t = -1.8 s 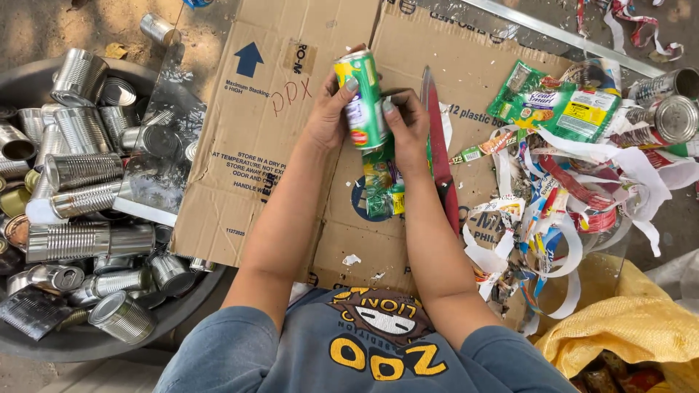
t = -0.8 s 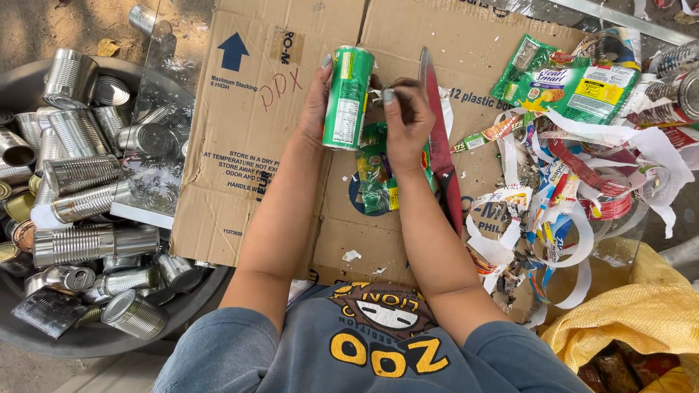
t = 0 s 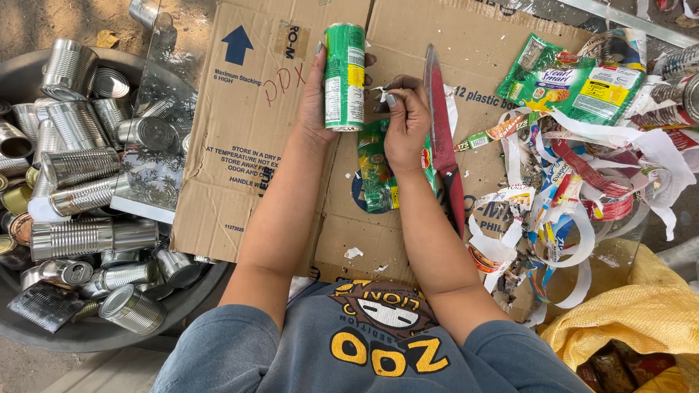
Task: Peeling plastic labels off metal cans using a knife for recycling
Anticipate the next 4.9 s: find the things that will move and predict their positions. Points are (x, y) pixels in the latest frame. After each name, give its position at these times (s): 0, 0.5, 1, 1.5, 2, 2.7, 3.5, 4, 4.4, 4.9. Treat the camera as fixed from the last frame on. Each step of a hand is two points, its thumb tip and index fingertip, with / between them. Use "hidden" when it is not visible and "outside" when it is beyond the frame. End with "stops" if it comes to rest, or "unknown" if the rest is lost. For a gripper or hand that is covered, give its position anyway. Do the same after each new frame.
slim metal juice can: (345, 77) (347, 75) (384, 84) (374, 103) (362, 94) (327, 68) (328, 66) (328, 58) (319, 53) (316, 56)
red-bladed kitchen knife: (443, 140) (443, 140) (443, 140) (443, 140) (443, 140) (443, 140) (429, 97) (442, 142) (427, 149) (409, 177)
green and white plastic can label: (345, 77) (347, 75) (384, 84) (374, 103) (362, 94) (327, 68) (328, 66) (328, 58) (319, 53) (316, 56)
left hand: (321, 51)/(354, 44) (322, 68)/(346, 42) (295, 59)/(348, 67) (375, 105)/(381, 51) (360, 80)/(358, 39) (313, 46)/(321, 28) (304, 41)/(332, 39) (301, 41)/(331, 25) (282, 39)/(321, 20) (280, 39)/(321, 23)
right hand: (388, 95)/(382, 95) (384, 99)/(411, 73) (415, 94)/(435, 62) (387, 99)/(400, 69) (380, 99)/(379, 72) (358, 111)/(356, 91) (439, 115)/(439, 76) (451, 160)/(463, 151) (463, 163)/(483, 113) (444, 190)/(435, 168)

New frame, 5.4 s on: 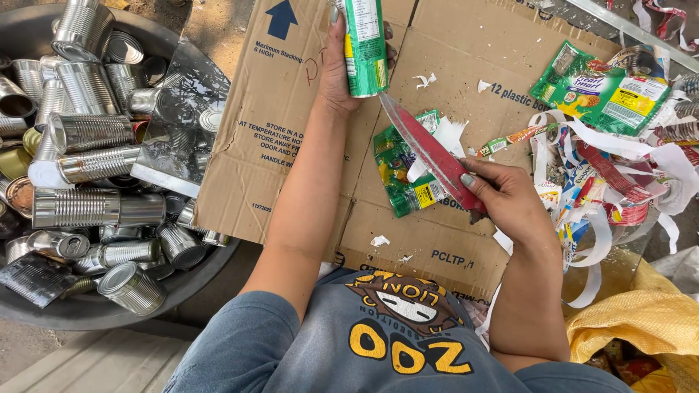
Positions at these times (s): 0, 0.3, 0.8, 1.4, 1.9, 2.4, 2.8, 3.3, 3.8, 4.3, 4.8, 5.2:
slim metal juice can: (365, 45) (364, 41) (355, 40) (354, 39) (360, 35) (380, 44) (383, 53) (393, 58) (388, 64) (384, 62) (379, 64) (387, 71)
red-bladed kitchen knife: (446, 169) (430, 163) (414, 170) (410, 165) (477, 117) (476, 128) stops
green and white plastic can label: (365, 45) (364, 41) (355, 40) (354, 39) (360, 35) (380, 44) (383, 53) (397, 61) (394, 64) (392, 62) (388, 63) (392, 70)
left hand: (335, 24)/(370, 8) (332, 22)/(371, 9) (320, 23)/(364, 7) (320, 21)/(362, 7) (333, 19)/(364, 8) (372, 33)/(384, 25) (377, 37)/(385, 36) (380, 44)/(395, 44) (376, 45)/(395, 50) (371, 41)/(391, 49) (367, 43)/(381, 51) (380, 38)/(390, 63)
right hand: (468, 182)/(458, 167) (453, 181)/(448, 162) (429, 183)/(424, 167) (424, 179)/(419, 162) (490, 146)/(496, 117) (408, 93)/(425, 67) (416, 94)/(418, 85) (430, 92)/(427, 84) (416, 95)/(419, 90) (413, 97)/(421, 80) (399, 99)/(405, 87) (407, 93)/(405, 95)

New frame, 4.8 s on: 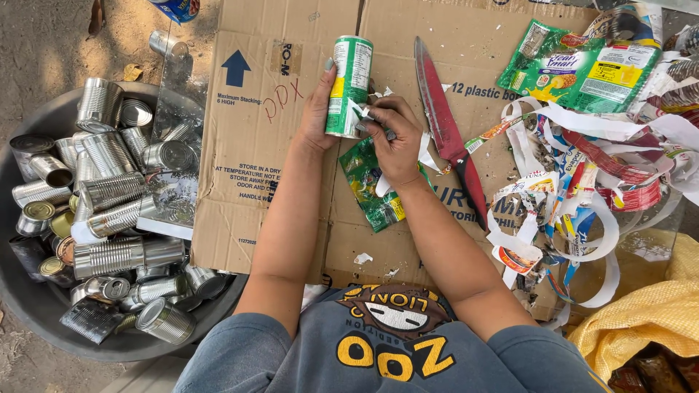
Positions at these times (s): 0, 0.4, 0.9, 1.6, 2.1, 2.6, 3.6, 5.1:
slim metal juice can: (348, 87) (351, 96) (354, 93) (355, 92) (352, 91) (354, 87) (357, 95) (362, 98)
green and white plastic can label: (349, 88) (351, 96) (354, 93) (354, 92) (352, 91) (354, 88) (357, 95) (364, 98)
left hand: (330, 72)/(351, 74) (335, 68)/(355, 87) (339, 74)/(359, 81) (339, 72)/(361, 79) (337, 72)/(357, 78) (338, 71)/(356, 76) (368, 99)/(363, 69) (360, 93)/(366, 79)
right hand: (360, 124)/(364, 110) (364, 118)/(365, 119) (365, 128)/(369, 124) (370, 128)/(372, 123) (367, 121)/(369, 116) (372, 118)/(374, 111) (375, 113)/(375, 121) (391, 102)/(386, 123)

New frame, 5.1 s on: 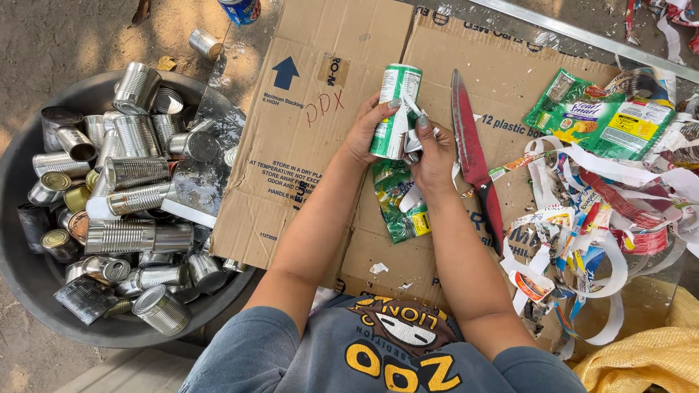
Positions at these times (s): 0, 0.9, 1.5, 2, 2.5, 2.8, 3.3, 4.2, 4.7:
slim metal juice can: (395, 112) (392, 100) (403, 108) (404, 115) (404, 110) (407, 117) (403, 126) (404, 128) (395, 120)
green and white plastic can label: (398, 112) (396, 101) (405, 106) (409, 112) (408, 108) (410, 113) (404, 124) (404, 125) (402, 117)
left hand: (395, 107)/(401, 95) (379, 96)/(404, 85) (403, 102)/(403, 62) (405, 104)/(411, 75) (404, 103)/(404, 71) (414, 115)/(410, 64) (408, 105)/(410, 77) (412, 94)/(413, 78) (392, 81)/(405, 65)
right hand: (423, 118)/(416, 138) (399, 138)/(423, 108) (412, 132)/(413, 111) (415, 128)/(414, 121) (422, 129)/(430, 103) (408, 124)/(427, 117) (418, 121)/(419, 139) (407, 110)/(427, 135) (427, 98)/(425, 130)

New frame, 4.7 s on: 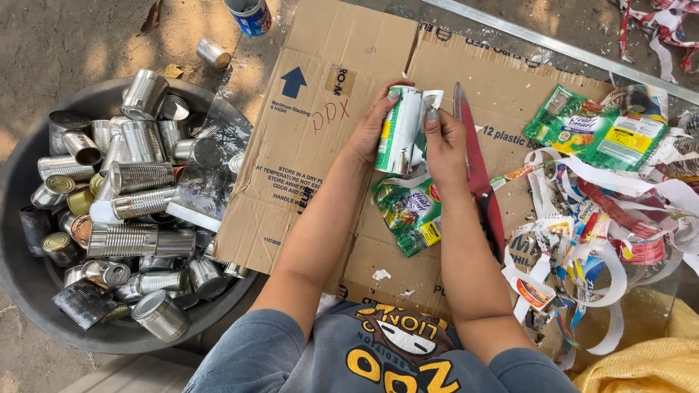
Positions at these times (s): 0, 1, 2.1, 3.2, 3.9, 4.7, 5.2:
slim metal juice can: (399, 131) (395, 135) (398, 117) (388, 115) (399, 119) stops
green and white plastic can label: (405, 128) (415, 130) (432, 108) (425, 108) (441, 105) (442, 104) (440, 110)
left hand: (397, 94)/(409, 80) (403, 112)/(401, 84) (410, 108)/(406, 94) (399, 110)/(399, 94) (409, 114)/(408, 100) (404, 122)/(404, 93) (395, 118)/(401, 106)
right hand: (430, 110)/(427, 141) (417, 120)/(417, 131) (415, 124)/(420, 115) (388, 157)/(433, 103) (421, 126)/(435, 109) (411, 131)/(424, 110) (442, 121)/(428, 115)

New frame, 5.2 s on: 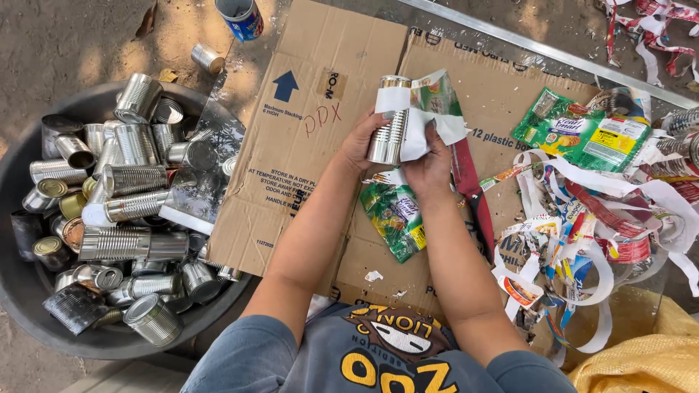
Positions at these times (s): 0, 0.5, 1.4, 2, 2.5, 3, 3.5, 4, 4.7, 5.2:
slim metal juice can: (390, 120) (384, 111) (393, 117) (391, 115) (384, 109) (391, 112) (387, 113) (393, 111) (397, 130) (391, 134)
green and white plastic can label: (433, 111) (426, 105) (434, 115) (430, 115) (441, 105) (429, 115) (437, 103) (436, 91) (443, 120) (433, 111)
left hand: (388, 119)/(394, 108) (376, 107)/(385, 103) (387, 113)/(395, 105) (382, 105)/(397, 107) (382, 106)/(386, 91) (389, 111)/(392, 95) (372, 98)/(400, 119) (385, 105)/(398, 96) (400, 128)/(409, 118) (391, 130)/(404, 121)
right hand: (434, 122)/(420, 116) (432, 120)/(425, 114) (428, 121)/(423, 118) (432, 120)/(420, 118) (448, 129)/(440, 112) (397, 139)/(422, 115) (430, 118)/(423, 147) (445, 127)/(426, 111) (414, 136)/(425, 119) (430, 124)/(431, 119)

